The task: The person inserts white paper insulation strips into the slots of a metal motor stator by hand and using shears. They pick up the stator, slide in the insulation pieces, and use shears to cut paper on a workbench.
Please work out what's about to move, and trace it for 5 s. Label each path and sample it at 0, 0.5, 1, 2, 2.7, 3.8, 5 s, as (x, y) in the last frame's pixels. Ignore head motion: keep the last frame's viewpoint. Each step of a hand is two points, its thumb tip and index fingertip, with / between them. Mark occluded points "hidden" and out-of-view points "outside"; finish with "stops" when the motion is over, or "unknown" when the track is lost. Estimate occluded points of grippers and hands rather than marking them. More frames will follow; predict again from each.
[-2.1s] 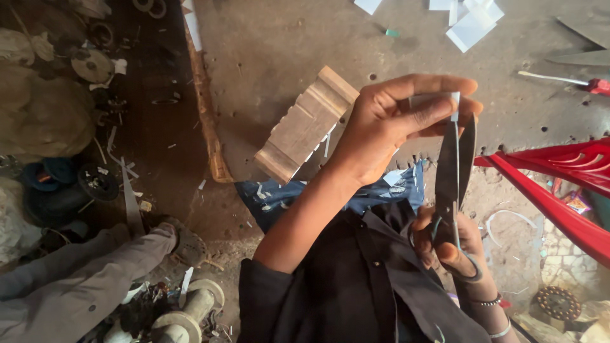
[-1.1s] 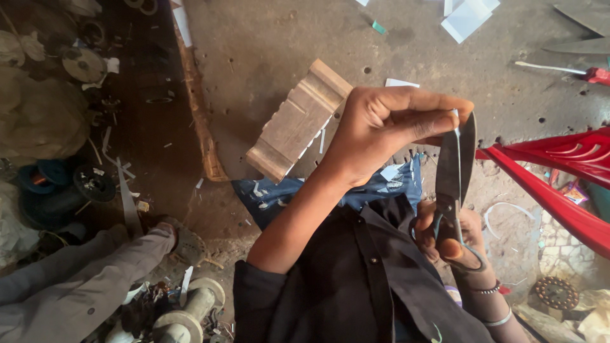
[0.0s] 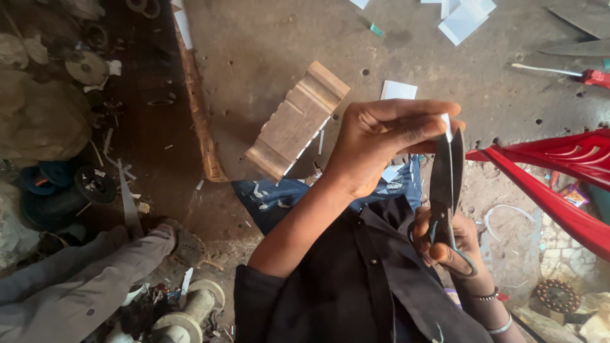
metal motor stator: (297, 121) (297, 121) (297, 121) (297, 121) (297, 121) (347, 106) (286, 156)
large metal shears: (442, 210) (439, 206) (549, 30) (533, 99) stops
white insulation paper piece: (446, 125) (443, 122) (414, 134) (398, 185) (395, 201) (353, 170) hidden
left hand: (432, 128)/(442, 114) (432, 132)/(439, 121) (401, 143)/(387, 150) (378, 185)/(381, 168) (386, 226)/(382, 203) (362, 116)/(342, 78) (264, 199)/(253, 116)
right hand: (439, 254)/(419, 232) (414, 243)/(420, 233) (548, 97)/(568, 63) (423, 188)/(419, 182) (420, 194)/(419, 192) (351, 176)/(357, 163) (315, 176)/(326, 167)

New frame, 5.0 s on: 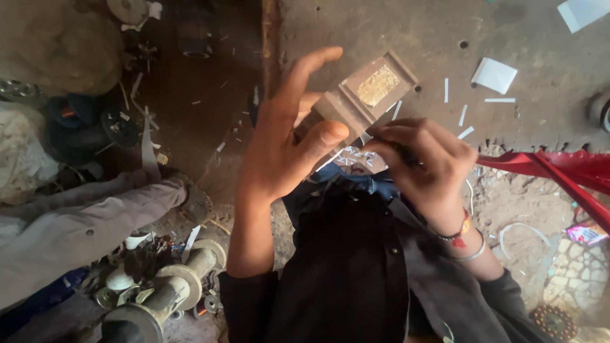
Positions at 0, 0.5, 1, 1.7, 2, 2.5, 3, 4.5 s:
metal motor stator: (355, 107) (352, 109) (353, 106) (393, 172) (391, 175) (379, 69) (367, 96) (378, 113)
left hand: (342, 135)/(328, 59) (342, 134)/(329, 62) (343, 130)/(324, 64) (437, 238)/(378, 209) (427, 231)/(380, 204) (357, 86)/(347, 103) (304, 112)/(342, 85) (354, 79)/(365, 72)
right hand: (369, 140)/(386, 132) (366, 128)/(381, 128) (368, 129)/(381, 133) (475, 151)/(423, 122) (471, 144)/(419, 119) (409, 109)/(418, 107) (417, 97)/(424, 92) (416, 111)/(440, 114)

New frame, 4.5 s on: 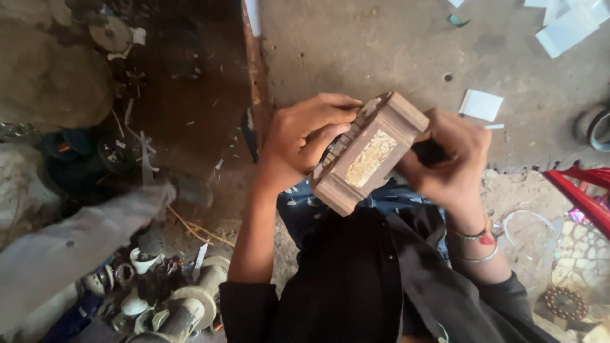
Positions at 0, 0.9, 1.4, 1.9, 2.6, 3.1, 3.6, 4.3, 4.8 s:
metal motor stator: (369, 154) (357, 157) (387, 195) (396, 194) (371, 160) (365, 153) (375, 148) stops
large metal shears: (600, 129) (600, 129) (600, 129) (600, 129) (600, 129) (600, 129) (600, 129) outside outside
white insulation paper piece: hidden hidden hidden hidden hidden hidden (338, 81) outside outside
white insulation paper piece: hidden hidden hidden hidden hidden hidden hidden outside (382, 1)
left hand: (343, 123)/(354, 113) (320, 106)/(340, 91) (415, 253)/(414, 198) (368, 208)/(380, 182) (346, 110)/(362, 86) (353, 101)/(358, 99) (307, 61)/(315, 55) outside (366, 4)/outside
right hand: (407, 145)/(431, 149) (418, 136)/(426, 135) (521, 139)/(492, 132) (494, 132)/(475, 128) (407, 131)/(412, 131) (387, 144)/(393, 150) (404, 132)/(411, 142) (605, 130)/outside outside

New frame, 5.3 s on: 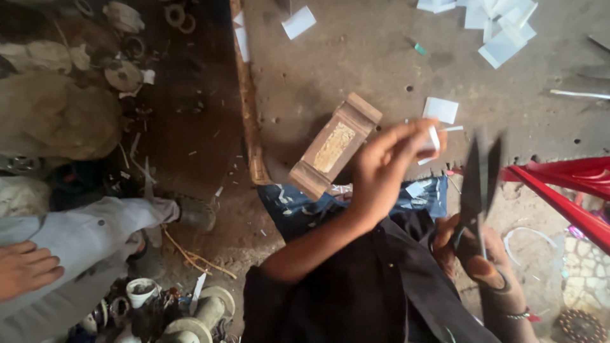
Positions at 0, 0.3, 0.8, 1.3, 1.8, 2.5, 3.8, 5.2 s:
large metal shears: (475, 214) (454, 218) (454, 224) (462, 222) (451, 227) (453, 227) (544, 113) (544, 113)
white insulation paper piece: (432, 140) (438, 137) (443, 153) (432, 138) (431, 146) (445, 163) (406, 199) hidden
left hand: (419, 138)/(434, 120) (422, 139)/(435, 128) (433, 156)/(437, 139) (432, 150)/(433, 122) (417, 142)/(427, 136) (434, 166)/(440, 157) (391, 203)/(393, 190) (292, 195)/(301, 129)
right hand: (488, 267)/(443, 240) (470, 268)/(433, 249) (451, 268)/(427, 252) (434, 258)/(437, 244) (463, 278)/(430, 255) (455, 272)/(429, 251) (420, 204)/(422, 195) (345, 161)/(356, 150)

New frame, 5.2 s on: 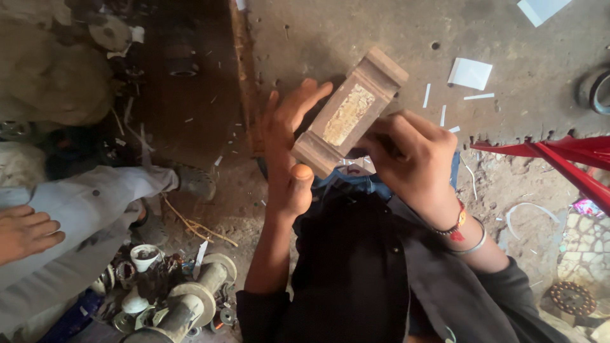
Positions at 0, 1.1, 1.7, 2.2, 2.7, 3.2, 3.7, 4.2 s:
large metal shears: (598, 91) (598, 91) (598, 91) outside outside (475, 206) (482, 211) (479, 205)
white insulation paper piece: hidden hidden hidden hidden hidden (494, 111) (492, 129) (474, 109)
left hand: (300, 173)/(310, 95) (305, 180)/(307, 100) (314, 189)/(311, 113) (504, 41)/(523, 11) (522, 75)/(537, 38) (472, 97)/(497, 93) (479, 135)/(488, 119) (483, 128)/(497, 83)
right hand: (357, 135)/(370, 123) (365, 125)/(380, 122) (361, 146)/(374, 147) (601, 108)/outside (575, 185)/(554, 181) (472, 254)/(431, 229) (466, 255)/(436, 232) (444, 239)/(438, 218)

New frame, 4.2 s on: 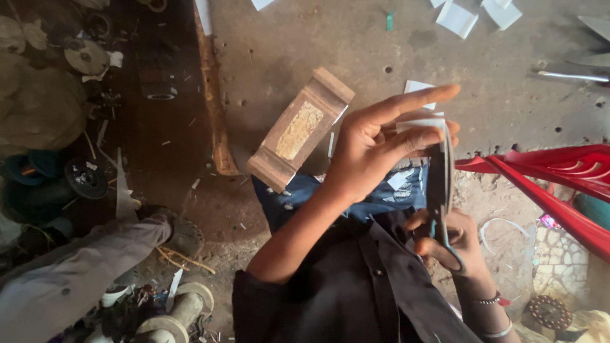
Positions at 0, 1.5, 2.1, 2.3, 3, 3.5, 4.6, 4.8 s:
metal motor stator: (300, 129) (300, 129) (300, 129) (300, 129) (300, 129) (300, 129) (356, 68) (354, 108)
large metal shears: (440, 212) (435, 213) (587, 26) (560, 63) stops
white insulation paper piece: (422, 123) (442, 144) (414, 145) (415, 170) (394, 190) (375, 196) (413, 178) (391, 156)
left hand: (430, 139)/(440, 100) (432, 148)/(442, 141) (402, 148)/(410, 129) (398, 170)/(402, 146) (382, 188)/(392, 174) (376, 209)/(367, 194) (375, 103)/(363, 62) (377, 111)/(360, 100)
right hand: (417, 248)/(413, 228) (413, 261)/(410, 250) (553, 108)/(560, 76) (438, 159)/(442, 167) (419, 190)/(416, 186) (384, 216)/(389, 194) (410, 187)/(433, 168) (401, 166)/(414, 153)

